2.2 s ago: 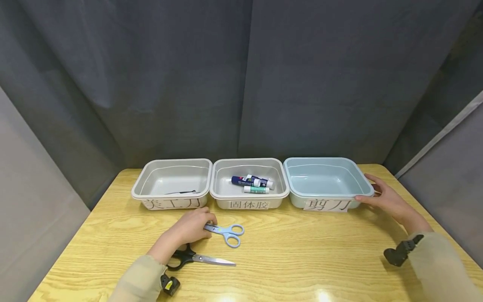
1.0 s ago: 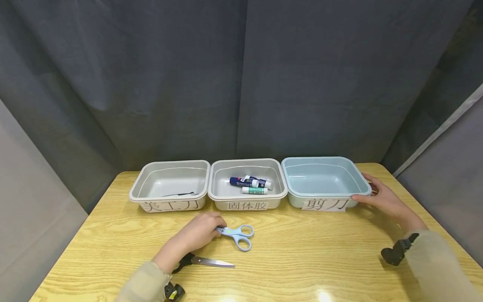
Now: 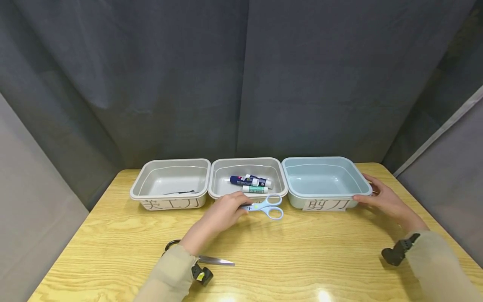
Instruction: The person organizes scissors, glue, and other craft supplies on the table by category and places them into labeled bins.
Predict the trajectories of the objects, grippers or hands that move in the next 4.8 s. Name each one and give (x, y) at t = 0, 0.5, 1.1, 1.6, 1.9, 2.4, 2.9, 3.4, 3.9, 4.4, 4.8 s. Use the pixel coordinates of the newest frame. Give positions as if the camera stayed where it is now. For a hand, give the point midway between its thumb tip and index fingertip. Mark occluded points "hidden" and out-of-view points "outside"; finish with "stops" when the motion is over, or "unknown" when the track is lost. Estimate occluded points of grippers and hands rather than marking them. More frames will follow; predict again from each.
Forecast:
light blue scissors: (264, 206) (273, 200) (285, 194) (292, 189) (300, 188) (306, 185) (314, 183) (321, 183) (325, 182) (322, 182) (316, 184)
left hand: (258, 205) (268, 197) (280, 192) (287, 188) (294, 188) (300, 184) (307, 181) (315, 181) (319, 183) (317, 183) (314, 184)

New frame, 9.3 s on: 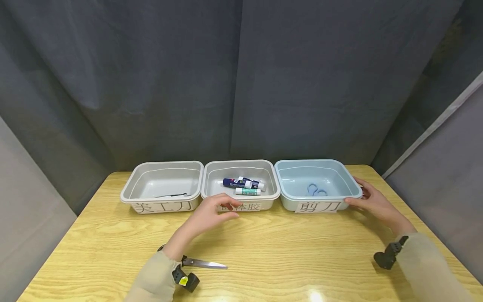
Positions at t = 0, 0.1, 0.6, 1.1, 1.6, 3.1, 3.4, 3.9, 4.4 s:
black-handled scissors: (189, 262) (189, 262) (189, 262) (189, 262) (189, 262) (188, 265) (190, 263) (193, 259) (203, 252)
left hand: (248, 209) (243, 210) (227, 223) (214, 236) (207, 246) (199, 259) (201, 258) (203, 254) (213, 246)

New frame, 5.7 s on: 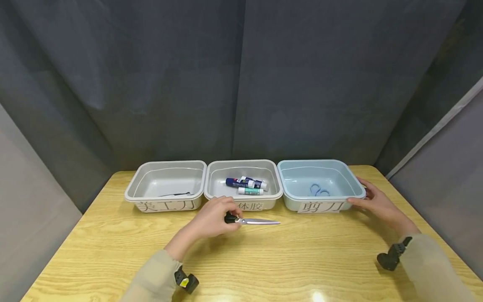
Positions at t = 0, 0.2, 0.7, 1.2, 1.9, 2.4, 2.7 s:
black-handled scissors: (239, 221) (245, 216) (255, 205) (265, 196) (277, 188) (287, 186) (292, 184)
left hand: (248, 219) (253, 215) (263, 205) (272, 196) (282, 189) (292, 186) (298, 184)

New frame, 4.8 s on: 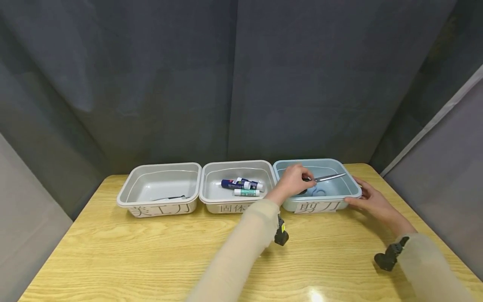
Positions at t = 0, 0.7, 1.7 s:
black-handled scissors: (315, 180) (311, 194) (303, 193)

